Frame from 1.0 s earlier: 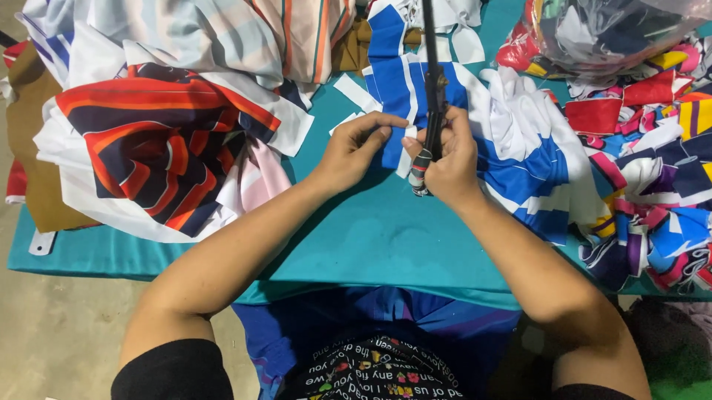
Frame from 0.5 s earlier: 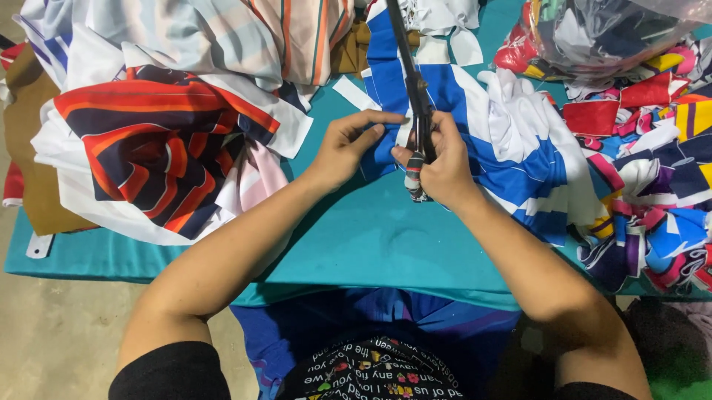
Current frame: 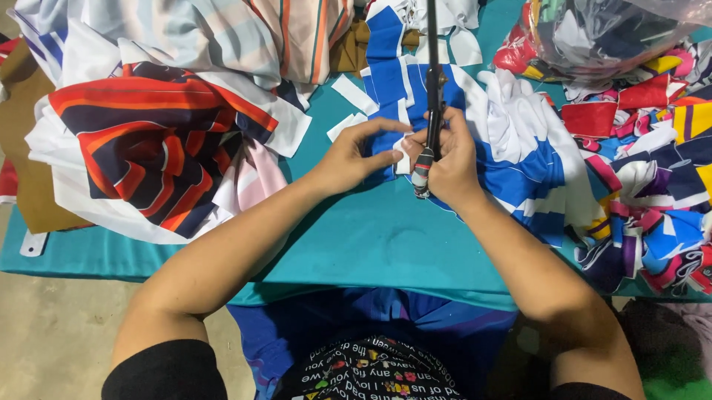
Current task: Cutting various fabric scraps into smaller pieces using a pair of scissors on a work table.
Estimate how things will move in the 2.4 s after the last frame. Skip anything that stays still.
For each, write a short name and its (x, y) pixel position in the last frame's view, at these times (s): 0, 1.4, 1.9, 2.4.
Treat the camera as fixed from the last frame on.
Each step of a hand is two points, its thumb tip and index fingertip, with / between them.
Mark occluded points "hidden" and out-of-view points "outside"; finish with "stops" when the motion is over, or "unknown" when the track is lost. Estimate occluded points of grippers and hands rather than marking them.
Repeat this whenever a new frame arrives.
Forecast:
large black scissors: (433, 98) (437, 95) (450, 94) (440, 92)
left hand: (403, 150)/(411, 124) (395, 153)/(404, 130) (390, 151)/(422, 130) (375, 124)/(406, 108)
right hand: (403, 142)/(425, 119) (410, 140)/(430, 119) (417, 136)/(441, 111) (412, 134)/(433, 109)

